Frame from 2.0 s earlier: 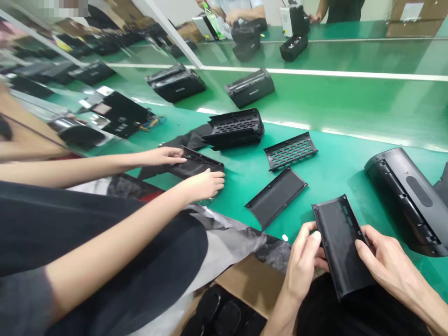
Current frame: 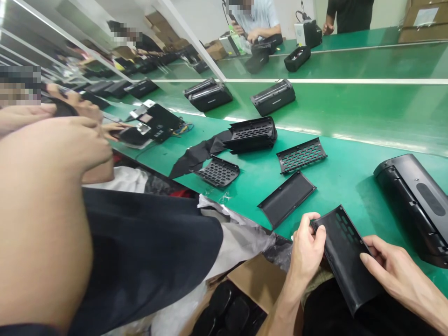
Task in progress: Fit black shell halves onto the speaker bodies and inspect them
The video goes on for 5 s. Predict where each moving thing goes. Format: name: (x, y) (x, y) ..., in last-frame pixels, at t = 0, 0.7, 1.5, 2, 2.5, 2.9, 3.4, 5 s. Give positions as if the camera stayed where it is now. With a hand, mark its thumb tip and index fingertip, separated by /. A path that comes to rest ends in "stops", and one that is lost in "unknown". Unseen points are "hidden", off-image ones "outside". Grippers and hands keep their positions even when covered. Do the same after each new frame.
black cloth-lined shell half: (347, 259) (355, 249) (342, 237) (337, 233) (340, 231) (345, 235) (353, 231) (374, 213)
black cylindrical speaker body: (414, 207) (414, 207) (414, 207) (419, 211) (405, 217) (378, 235) (373, 231) (380, 204)
left hand: (322, 227)/(321, 220) (323, 222)/(343, 220) (316, 222)/(353, 223) (314, 216)/(341, 211) (310, 214)/(352, 212) (328, 214)/(383, 201) (336, 206)/(386, 199) (343, 194)/(372, 177)
right hand: (360, 254)/(357, 253) (371, 238)/(357, 245) (378, 250)/(366, 247) (434, 197)/(428, 193) (403, 205)/(415, 176) (376, 226)/(388, 168) (372, 218)/(387, 169) (396, 233)/(429, 195)

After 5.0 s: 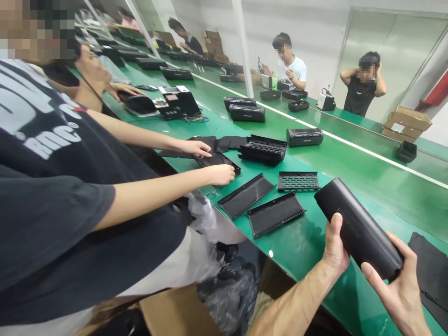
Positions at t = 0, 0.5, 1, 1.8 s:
black cloth-lined shell half: (352, 241) (372, 247) (365, 258) (362, 261)
black cylindrical speaker body: (358, 229) (374, 232) (370, 237) (364, 261)
left hand: (336, 215)/(354, 213) (381, 254)/(375, 223) (336, 231)/(328, 197) (339, 224)/(337, 219)
right hand: (365, 261)/(390, 235) (384, 250)/(406, 209) (397, 268)/(413, 230) (393, 253)/(380, 256)

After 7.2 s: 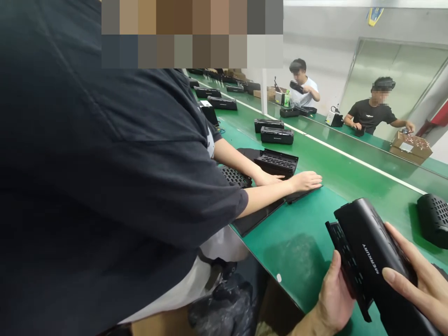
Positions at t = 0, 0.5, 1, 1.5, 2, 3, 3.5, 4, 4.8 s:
black cloth-lined shell half: (349, 271) (348, 280) (367, 273) (383, 265) (399, 289) (409, 280) (386, 258) (393, 269) (378, 217)
black cylindrical speaker body: (378, 264) (367, 271) (374, 261) (386, 251) (400, 270) (401, 261) (382, 270) (389, 272) (374, 223)
left hand: (337, 248)/(365, 243) (340, 256)/(356, 240) (351, 253)/(360, 231) (353, 247)/(348, 216) (352, 259)/(351, 216) (346, 264)/(335, 222) unknown
right hand: (385, 267)/(382, 225) (376, 270)/(375, 227) (384, 273)/(378, 228) (391, 285)/(414, 258) (417, 301)/(416, 263) (413, 297)/(412, 247) (407, 269)/(393, 258) (409, 285)/(394, 266) (395, 235)/(387, 236)

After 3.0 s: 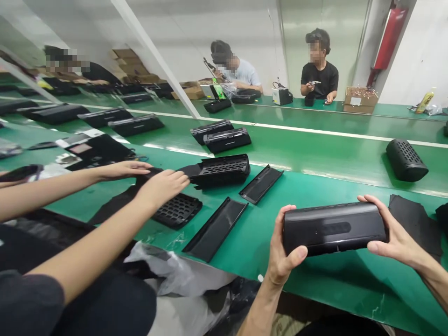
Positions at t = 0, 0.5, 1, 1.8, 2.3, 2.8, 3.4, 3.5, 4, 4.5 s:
black cloth-lined shell half: (336, 248) (339, 222) (340, 233) (329, 185) (361, 149) hidden hidden hidden (367, 149) (367, 149)
black cylindrical speaker body: (335, 229) (338, 233) (340, 235) (329, 191) (361, 153) hidden hidden hidden (367, 154) (367, 154)
black perforated shell half: (261, 184) (261, 184) (261, 184) (261, 184) (261, 184) (261, 184) (255, 190) (259, 189) (311, 270) (317, 242)
right hand: (368, 242)/(364, 197) (363, 218)/(358, 210) (367, 231)/(361, 215) (353, 191)/(350, 194) (370, 155)/(374, 156) unknown

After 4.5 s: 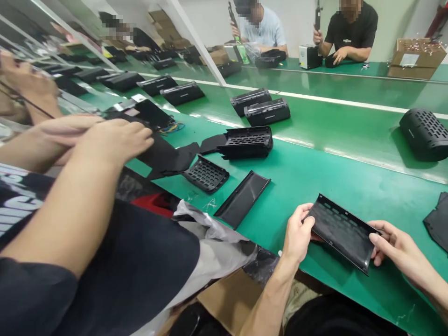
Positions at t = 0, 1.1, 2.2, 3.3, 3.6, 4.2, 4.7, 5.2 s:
black perforated shell half: (343, 233) (353, 239) (354, 241) (358, 246) (358, 246) (354, 244) (345, 241) (322, 239)
left hand: (317, 218)/(316, 209) (328, 225)/(322, 227) (329, 227)/(322, 228) (329, 245)/(323, 229) (330, 248)/(325, 228) (332, 243)/(327, 223) (314, 259)/(325, 228) (314, 267)/(324, 225)
right hand: (369, 234)/(366, 226) (376, 227)/(373, 226) (377, 229)/(371, 227) (382, 234)/(376, 224) (381, 235)/(375, 225) (381, 232)/(374, 227) (379, 230)/(370, 231) (357, 228)/(351, 221)

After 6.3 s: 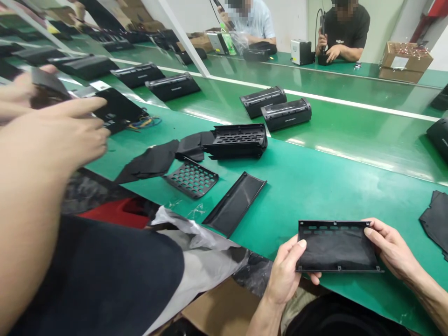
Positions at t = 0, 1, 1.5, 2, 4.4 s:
black perforated shell half: (337, 246) (338, 245) (337, 243) (334, 246) (321, 237)
black cylindrical speaker body: (286, 115) (286, 115) (286, 115) (286, 115) (369, 131)
left hand: (311, 238)/(316, 249) (314, 245)/(317, 248) (299, 234)/(317, 242) (311, 272)/(310, 227) (297, 258)/(325, 214)
right hand: (364, 228)/(357, 228) (363, 226)/(355, 226) (366, 224)/(359, 230) (376, 232)/(364, 229) (367, 125)/(367, 105)

